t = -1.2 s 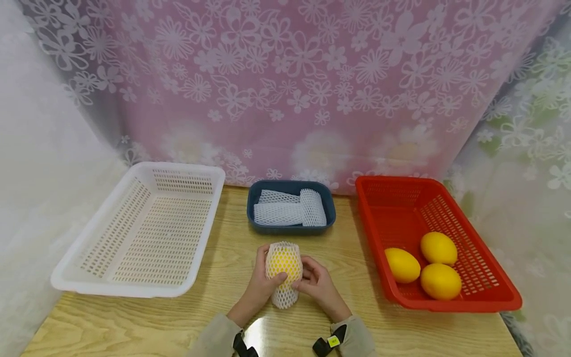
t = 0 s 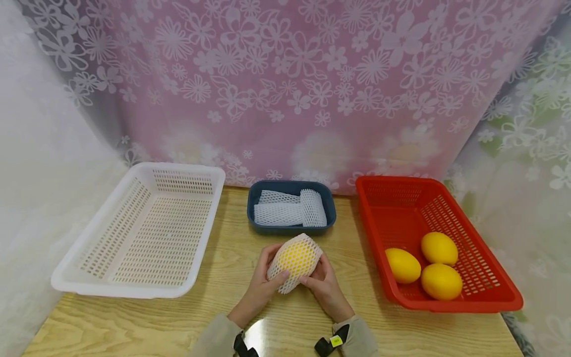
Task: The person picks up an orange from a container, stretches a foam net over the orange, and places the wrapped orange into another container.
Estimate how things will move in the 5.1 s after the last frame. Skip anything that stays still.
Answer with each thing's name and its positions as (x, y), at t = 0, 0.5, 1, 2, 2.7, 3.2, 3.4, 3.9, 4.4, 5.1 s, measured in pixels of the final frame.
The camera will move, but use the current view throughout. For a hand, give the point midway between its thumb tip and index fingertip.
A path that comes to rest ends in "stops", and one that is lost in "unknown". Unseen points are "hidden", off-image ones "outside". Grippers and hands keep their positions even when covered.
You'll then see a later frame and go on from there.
orange wrapped in white foam net: (295, 261) (294, 262) (292, 263) (296, 283) (269, 285) (203, 253) (182, 225) (171, 188) (173, 194) (167, 203)
left hand: (292, 256) (292, 257) (296, 261) (306, 267) (276, 263) (216, 244) (196, 219) (184, 189) (183, 194) (175, 201)
right hand: (308, 258) (308, 260) (306, 264) (304, 277) (302, 268) (297, 269) stops

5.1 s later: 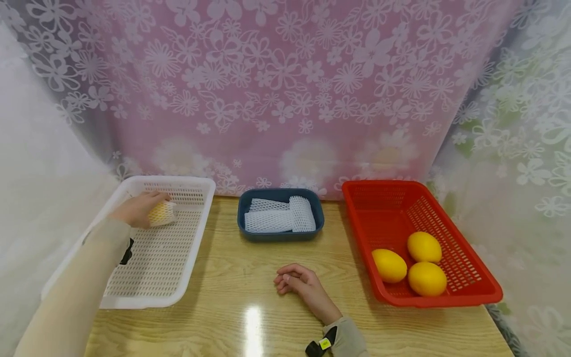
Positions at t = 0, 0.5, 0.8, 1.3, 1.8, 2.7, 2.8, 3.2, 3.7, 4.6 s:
left hand: (166, 211) (175, 209) (196, 189) (241, 188) (282, 248) (299, 287) stops
right hand: (287, 273) (287, 273) (287, 273) (288, 273) (288, 274) (313, 268) (325, 261) (377, 235) (381, 261) (385, 256)

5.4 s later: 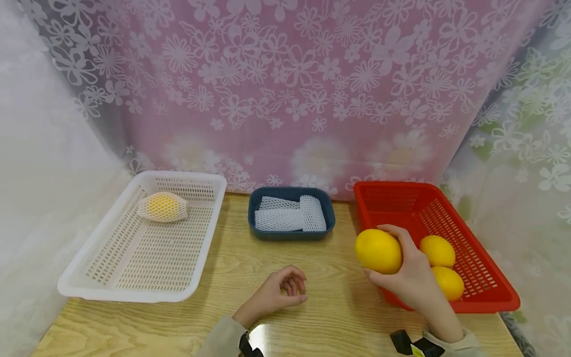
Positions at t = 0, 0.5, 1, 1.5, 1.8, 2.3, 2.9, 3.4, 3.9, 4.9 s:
orange: (379, 251) (323, 269) (302, 282) (302, 285) (297, 279) (296, 278) (294, 276) (298, 280) (294, 284) (291, 283)
left hand: (311, 287) (306, 272) (306, 274) (312, 283) (306, 279) (307, 275) (303, 272) (308, 277) stops
right hand: (377, 248) (325, 261) (304, 271) (306, 273) (306, 275) (312, 271) (306, 275) (306, 278) (302, 281) (312, 261)

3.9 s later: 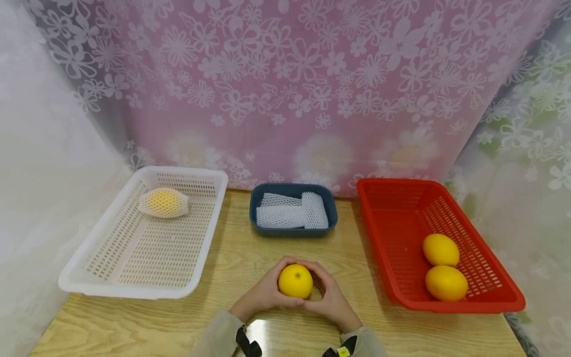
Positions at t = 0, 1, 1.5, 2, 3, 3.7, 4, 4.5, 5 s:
white foam net sleeve: (314, 210) (314, 210) (314, 210) (312, 209) (316, 204) (321, 182) (316, 189) (305, 233) (302, 245)
right hand: (304, 279) (314, 259) (316, 210) (315, 212) (331, 204) (339, 187) (337, 201) (324, 246) (320, 258)

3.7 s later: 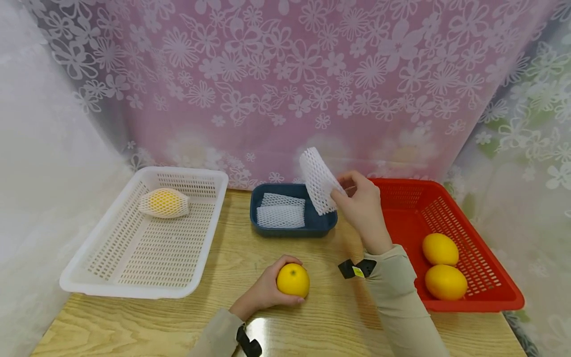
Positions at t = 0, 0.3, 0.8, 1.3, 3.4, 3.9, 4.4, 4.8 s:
white foam net sleeve: (321, 181) (317, 189) (305, 232) (302, 245) (299, 277) (297, 274) (290, 294) (299, 277)
left hand: (308, 280) (308, 279) (308, 278) (307, 273) (299, 260) (294, 261) (279, 247) (295, 258)
right hand: (339, 187) (337, 201) (325, 246) (320, 258) (313, 264) (317, 252) (306, 266) (318, 245)

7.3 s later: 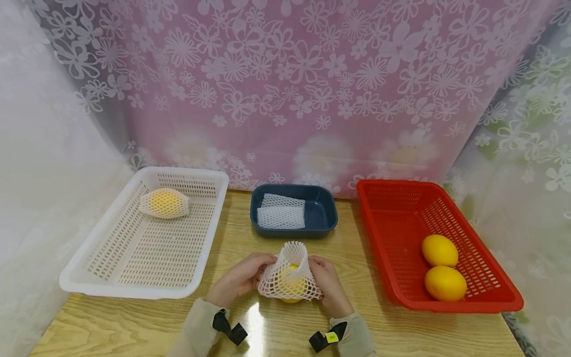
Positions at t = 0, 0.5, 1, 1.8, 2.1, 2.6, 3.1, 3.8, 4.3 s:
orange: (291, 283) (291, 283) (291, 283) (291, 283) (294, 281) (294, 281) (293, 277) (289, 267) (286, 264)
left hand: (285, 263) (287, 269) (284, 271) (291, 267) (304, 278) (306, 281) (305, 277) (299, 264) (297, 262)

